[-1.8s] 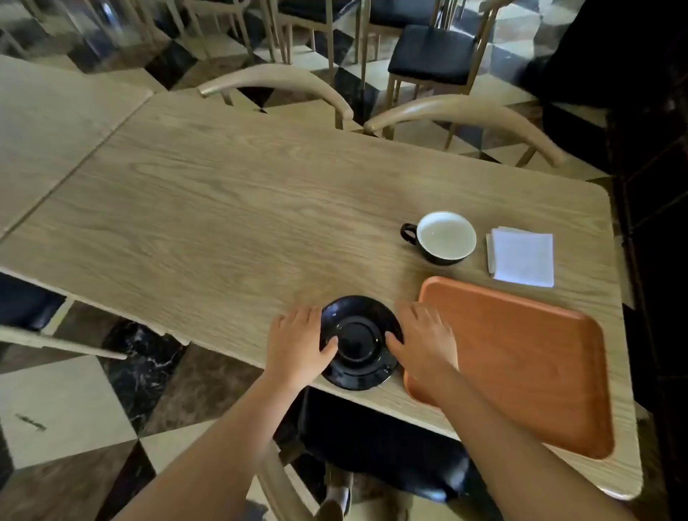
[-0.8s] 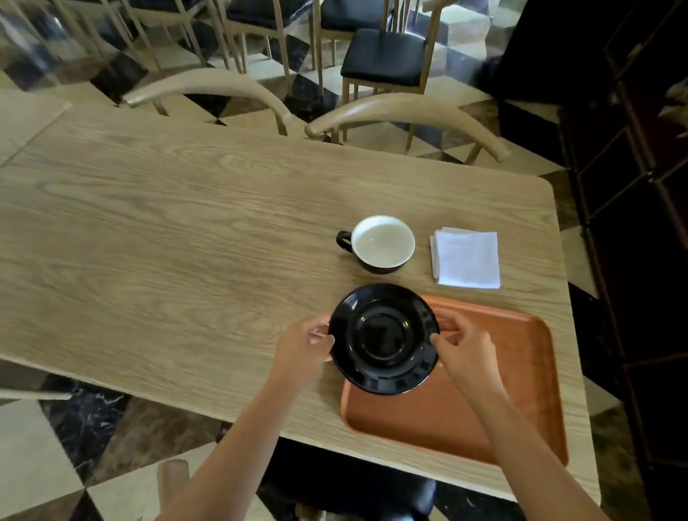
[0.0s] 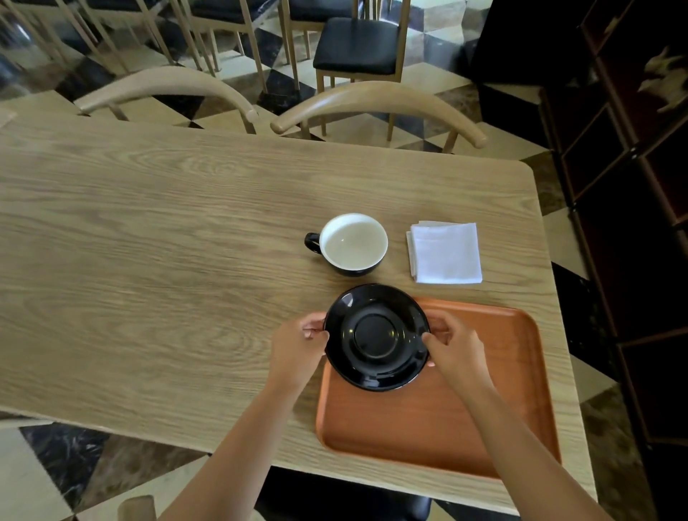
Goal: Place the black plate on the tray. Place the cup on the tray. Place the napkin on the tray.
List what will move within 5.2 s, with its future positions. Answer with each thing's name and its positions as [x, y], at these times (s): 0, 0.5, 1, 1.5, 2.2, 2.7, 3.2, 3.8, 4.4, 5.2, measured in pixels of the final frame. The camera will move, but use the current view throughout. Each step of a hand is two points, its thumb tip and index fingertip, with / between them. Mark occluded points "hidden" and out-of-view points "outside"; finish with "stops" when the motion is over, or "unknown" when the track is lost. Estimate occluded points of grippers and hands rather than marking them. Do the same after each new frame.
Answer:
black cup with white interior: [354, 245] [354, 245] [352, 245] [414, 254] [500, 326] [508, 327] [517, 326] stops
folded white napkin: [445, 252] [445, 252] [445, 252] [445, 252] [445, 252] [445, 252] [445, 252] [444, 255] [449, 250] [524, 318]
left hand: [322, 335]/[339, 317] [316, 308]/[316, 293] [341, 272]/[333, 246] [391, 288]/[384, 259] [488, 357]/[471, 332] [500, 356]/[480, 332] [494, 337]/[487, 306] [420, 269]/[426, 239] [423, 252]/[430, 250] [469, 320]/[463, 302]
right hand: [425, 335]/[416, 316] [424, 310]/[424, 295] [372, 286]/[373, 255] [436, 291]/[444, 270] [529, 366]/[535, 344] [538, 366]/[541, 342] [549, 333]/[551, 312] [460, 267]/[447, 238] [462, 266]/[448, 239] [562, 329]/[578, 311]

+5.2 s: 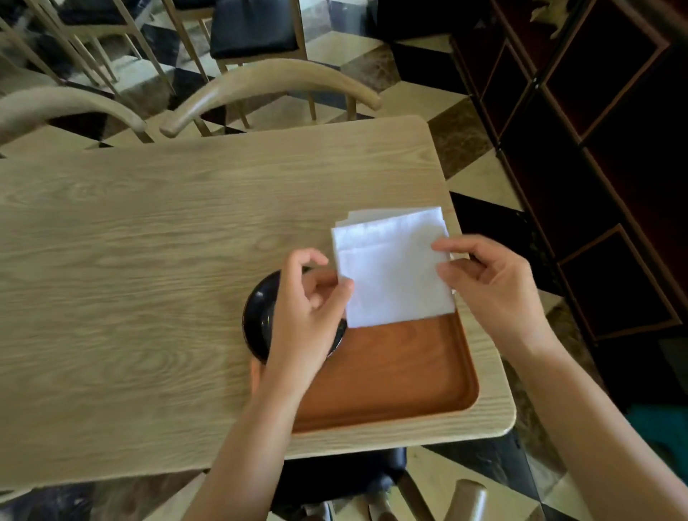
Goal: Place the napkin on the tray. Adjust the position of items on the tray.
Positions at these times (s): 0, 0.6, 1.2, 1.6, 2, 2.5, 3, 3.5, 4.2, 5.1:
black plate: [292, 318] [292, 318] [292, 318] [292, 318] [296, 318] [298, 342] [299, 351] stops
black cup with white interior: [419, 274] [419, 274] [419, 274] [419, 274] [419, 274] [419, 274] [419, 274] [419, 274] [417, 272] [391, 284]
folded white napkin: [393, 267] [412, 373] [414, 368] stops
left hand: [350, 282]/[334, 266] [382, 403]/[386, 373] [397, 407]/[397, 366] [395, 414]/[390, 363] [304, 393]/[291, 350] [305, 433]/[294, 379] [306, 443]/[295, 388] [312, 426]/[298, 378] [400, 290]/[385, 256] [369, 303]/[361, 262]
right hand: [435, 267]/[434, 248] [449, 381]/[434, 356] [430, 389]/[432, 354] [423, 392]/[424, 363] [335, 373]/[322, 337] [347, 407]/[338, 372] [349, 414]/[338, 379] [349, 403]/[340, 372] [446, 284]/[446, 250] [420, 294]/[418, 258]

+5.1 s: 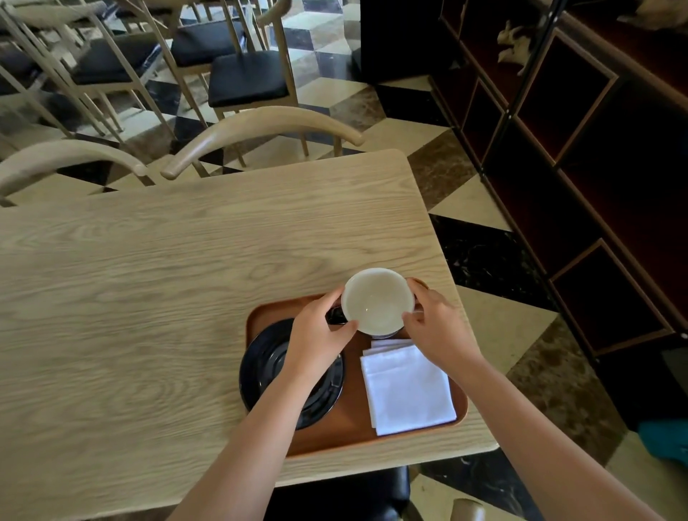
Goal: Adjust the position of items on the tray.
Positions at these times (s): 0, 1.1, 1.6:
folded white napkin: [407, 388] [389, 386] [392, 386]
left hand: [357, 322]/[347, 283] [398, 424]/[401, 382] [397, 418]/[400, 377]
right hand: [405, 311]/[401, 277] [423, 417]/[415, 373] [423, 426]/[412, 377]

